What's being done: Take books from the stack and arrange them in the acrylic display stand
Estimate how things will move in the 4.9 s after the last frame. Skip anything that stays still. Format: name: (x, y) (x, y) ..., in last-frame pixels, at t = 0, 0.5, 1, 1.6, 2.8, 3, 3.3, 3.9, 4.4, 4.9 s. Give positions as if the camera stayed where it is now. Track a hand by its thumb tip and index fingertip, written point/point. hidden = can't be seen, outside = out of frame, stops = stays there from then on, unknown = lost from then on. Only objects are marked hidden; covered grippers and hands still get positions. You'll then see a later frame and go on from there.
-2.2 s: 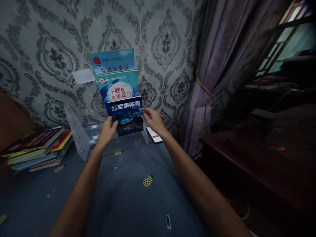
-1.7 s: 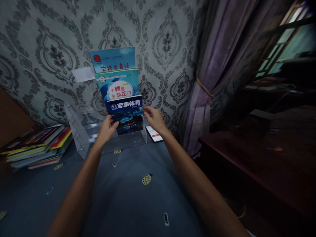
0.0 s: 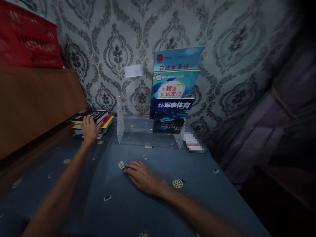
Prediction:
pink and purple book: (90, 117) (89, 118) (87, 120) (88, 120) (83, 152) (89, 158) (120, 173) (128, 176) (129, 175) (128, 173)
left hand: (99, 123)/(92, 117) (98, 121)/(94, 120) (95, 127)/(93, 126) (91, 130)/(92, 123) (87, 161)/(91, 158) (94, 167)/(99, 164) (126, 194)/(130, 184) (116, 161)/(120, 155) (119, 165)/(121, 158) (122, 196)/(127, 175)
right hand: (127, 177)/(122, 174) (128, 178)/(124, 174) (128, 177)/(124, 173) (128, 177)/(123, 173) (128, 175)/(122, 173) (128, 173)/(122, 171) (130, 167)/(125, 165) (132, 169)/(126, 166) (147, 170)/(141, 170) (146, 169)/(140, 169)

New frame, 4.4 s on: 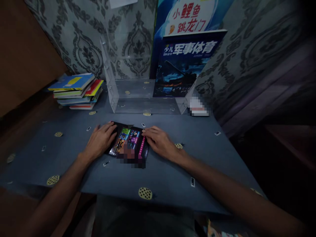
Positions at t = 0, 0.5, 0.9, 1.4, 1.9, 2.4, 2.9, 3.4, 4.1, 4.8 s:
pink and purple book: (127, 144) (126, 143) (130, 144) (130, 133) (138, 145) stops
left hand: (116, 134)/(117, 128) (122, 161)/(125, 143) (121, 152)/(120, 150) unknown
right hand: (146, 137)/(139, 137) (146, 136)/(139, 136) (146, 130)/(141, 133) (150, 134)/(146, 137) (145, 131)/(153, 138) (128, 144)/(123, 135) (133, 135)/(132, 124) (134, 135)/(135, 124) (146, 132)/(140, 128) (145, 133)/(140, 127)

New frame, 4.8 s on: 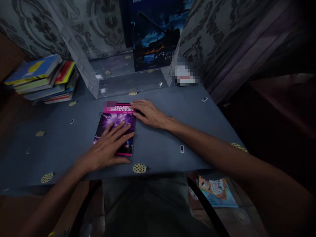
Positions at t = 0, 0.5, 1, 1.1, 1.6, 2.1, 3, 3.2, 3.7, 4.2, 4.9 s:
left hand: (130, 161)/(135, 134) (131, 146)/(133, 134) (132, 146)/(132, 135) (131, 144)/(132, 135) (129, 113)/(133, 109) (128, 106)/(134, 101) (119, 106)/(123, 103) (119, 106)/(123, 103) (118, 107)/(123, 104) (117, 106)/(120, 102) (115, 105)/(117, 102)
right hand: (133, 114)/(127, 109) (134, 111)/(127, 108) (134, 110)/(127, 109) (133, 112)/(127, 110) (136, 108)/(131, 109) (135, 110)/(131, 111) (130, 116)/(128, 104) (129, 117)/(127, 104) (129, 120)/(128, 106) (130, 125)/(128, 108) (129, 126)/(128, 108)

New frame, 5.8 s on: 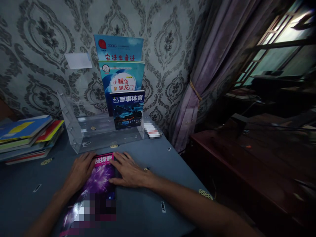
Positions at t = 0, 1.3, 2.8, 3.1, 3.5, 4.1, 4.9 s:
left hand: (96, 159)/(98, 155) (88, 155)/(89, 153) unknown
right hand: (108, 184)/(108, 162) (108, 184)/(108, 161) (108, 183)/(108, 161) (110, 173)/(109, 156) (115, 155)/(115, 150) (117, 154)/(117, 151) (111, 167)/(110, 162)

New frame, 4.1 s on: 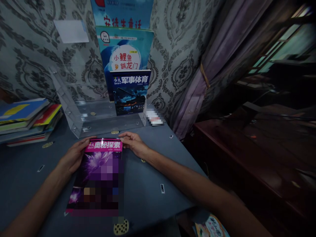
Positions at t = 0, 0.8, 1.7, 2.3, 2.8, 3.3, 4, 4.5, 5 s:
pink and purple book: (100, 170) (99, 169) (98, 167) (113, 147) (111, 148) (111, 149) (113, 147) (114, 147) (127, 151)
left hand: (92, 141)/(96, 137) (91, 140)/(91, 137) (97, 145)/(95, 135) (102, 150)/(104, 141) (100, 149)/(102, 140) (99, 148)/(103, 138) (98, 148)/(103, 140) (98, 149)/(104, 139) (112, 152)/(115, 140)
right hand: (118, 139)/(119, 137) (113, 151)/(111, 147) (112, 159)/(108, 144) (123, 133)/(123, 130) (121, 146)/(120, 139) (121, 145)/(120, 138) (123, 141)/(120, 140) (125, 142)/(121, 139) (140, 143)/(139, 140)

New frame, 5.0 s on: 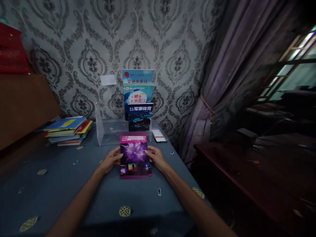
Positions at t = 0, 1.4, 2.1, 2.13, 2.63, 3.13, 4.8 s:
pink and purple book: (135, 155) (131, 154) (128, 150) (128, 150) (123, 147) (117, 116) (128, 103)
left hand: (125, 154)/(127, 148) (120, 154)/(124, 147) (118, 151)/(122, 146) (118, 152)/(122, 147) (119, 148)/(119, 145) (112, 119)/(111, 115) (124, 107)/(123, 103)
right hand: (144, 151)/(144, 150) (140, 151)/(139, 150) (138, 148)/(138, 151) (138, 148)/(138, 150) (132, 145)/(132, 145) (126, 118)/(126, 116) (138, 103)/(138, 102)

